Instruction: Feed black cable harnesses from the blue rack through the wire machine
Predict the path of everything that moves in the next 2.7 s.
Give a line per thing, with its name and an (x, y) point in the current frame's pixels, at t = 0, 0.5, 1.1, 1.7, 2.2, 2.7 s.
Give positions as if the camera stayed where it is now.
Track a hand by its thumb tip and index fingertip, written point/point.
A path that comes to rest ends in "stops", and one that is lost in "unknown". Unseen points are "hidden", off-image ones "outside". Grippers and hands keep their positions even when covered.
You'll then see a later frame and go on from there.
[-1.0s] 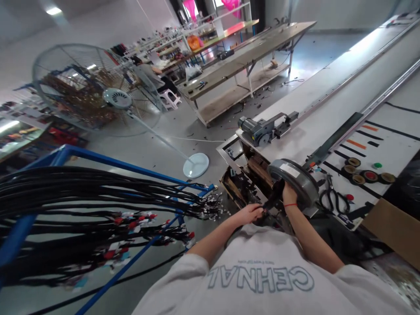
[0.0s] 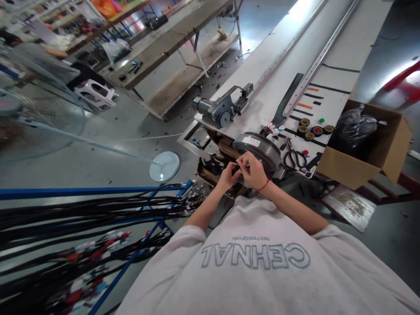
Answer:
left hand: (242, 171)/(239, 167) (243, 163)/(249, 171) (243, 173)/(245, 173) (243, 174)/(243, 173) (244, 175)/(245, 175) (244, 175)/(245, 177)
right hand: (242, 162)/(245, 165) (247, 154)/(245, 161) (249, 157)/(247, 161) (242, 159)/(237, 159) (253, 172)/(247, 164) (252, 177)/(256, 178)

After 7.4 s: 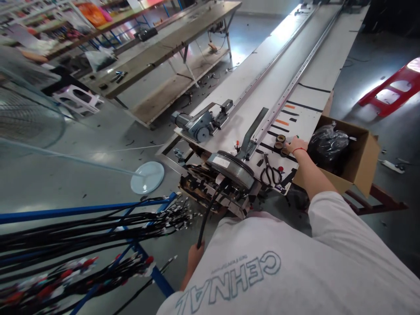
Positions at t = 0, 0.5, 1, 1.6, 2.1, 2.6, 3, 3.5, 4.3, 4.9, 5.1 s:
black cable harness with red and white connectors: (214, 199) hidden hidden (217, 193) (216, 190) (213, 200) (217, 195) (218, 195) (213, 198) (219, 192) (217, 194)
right hand: (286, 143)/(294, 140) (288, 142)/(296, 139) (265, 173)/(268, 164) (282, 166)/(301, 168) stops

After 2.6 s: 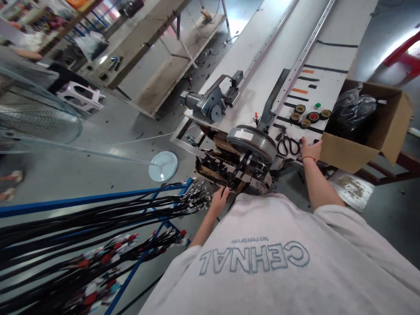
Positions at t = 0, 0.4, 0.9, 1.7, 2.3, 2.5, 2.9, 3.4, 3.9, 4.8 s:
black cable harness with red and white connectors: (235, 175) (238, 170) (240, 171) (235, 173) (240, 167) (238, 170) (237, 172) (238, 170) (238, 169) (237, 174)
left hand: (228, 186)/(228, 193) (235, 175)/(236, 182) (237, 174)/(239, 183) (235, 182)/(234, 189) (240, 174)/(241, 180) (240, 175)/(240, 181) (230, 191)/(230, 198) (237, 178)/(236, 185) stops

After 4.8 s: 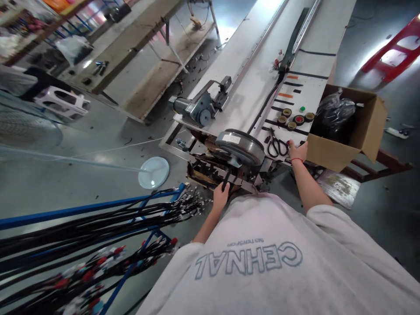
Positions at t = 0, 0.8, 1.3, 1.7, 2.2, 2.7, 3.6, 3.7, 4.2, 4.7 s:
black cable harness with red and white connectors: (227, 178) (259, 120) (257, 114) (257, 114) (234, 171) (237, 162) (238, 170) (238, 176) (254, 120) (229, 162)
black scissors: (275, 144) (275, 144) (277, 150) (235, 173) (289, 161) (273, 146) stops
left hand: (229, 184)/(228, 191) (229, 158)/(232, 165) (231, 156)/(226, 156) (225, 152)/(217, 147) (235, 162)/(241, 164) (241, 159)/(242, 162) (233, 178)/(234, 188) (234, 185)/(232, 199) (226, 167)/(227, 178) (226, 168)/(227, 176)
right hand: (291, 141)/(306, 142) (225, 126)/(232, 137) (277, 162)/(279, 157) (231, 163)/(232, 185) (280, 161)/(287, 171) (295, 117)/(297, 115) (294, 116)/(299, 113) (293, 116)/(299, 113) (266, 134)/(260, 128) (234, 167)/(232, 163)

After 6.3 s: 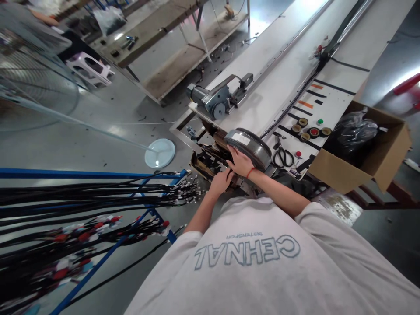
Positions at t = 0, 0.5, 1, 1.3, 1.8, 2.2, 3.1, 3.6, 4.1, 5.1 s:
black cable harness with red and white connectors: (230, 171) (234, 169) (233, 170) (231, 171) (225, 179) (227, 176) (234, 169) (227, 176) (225, 180) (231, 169)
left hand: (233, 173)/(233, 174) (233, 172)/(235, 177) (235, 174)/(234, 177) (233, 174)/(232, 177) (220, 188)/(219, 195) (229, 179)/(227, 185) (231, 175)/(231, 183) (228, 182)/(227, 185) (223, 185)/(221, 192) (228, 176)/(230, 182)
right hand: (227, 160)/(226, 148) (300, 152)/(310, 153) (299, 151)/(315, 151) stops

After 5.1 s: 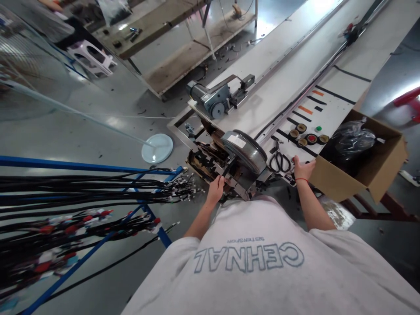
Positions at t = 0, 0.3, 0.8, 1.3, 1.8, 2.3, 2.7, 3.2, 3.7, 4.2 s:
black cable harness with red and white connectors: (226, 171) (225, 170) (226, 170) (226, 170) (226, 170) (226, 170) (227, 172) (224, 181) (228, 172) (230, 172)
left hand: (223, 177)/(224, 183) (222, 176)/(224, 183) (222, 176)/(224, 183) (222, 176)/(225, 182) (223, 176)/(225, 182) (223, 177)/(225, 183) (224, 177)/(225, 183) (221, 188)/(219, 196) (223, 178)/(224, 184) (227, 174)/(227, 181)

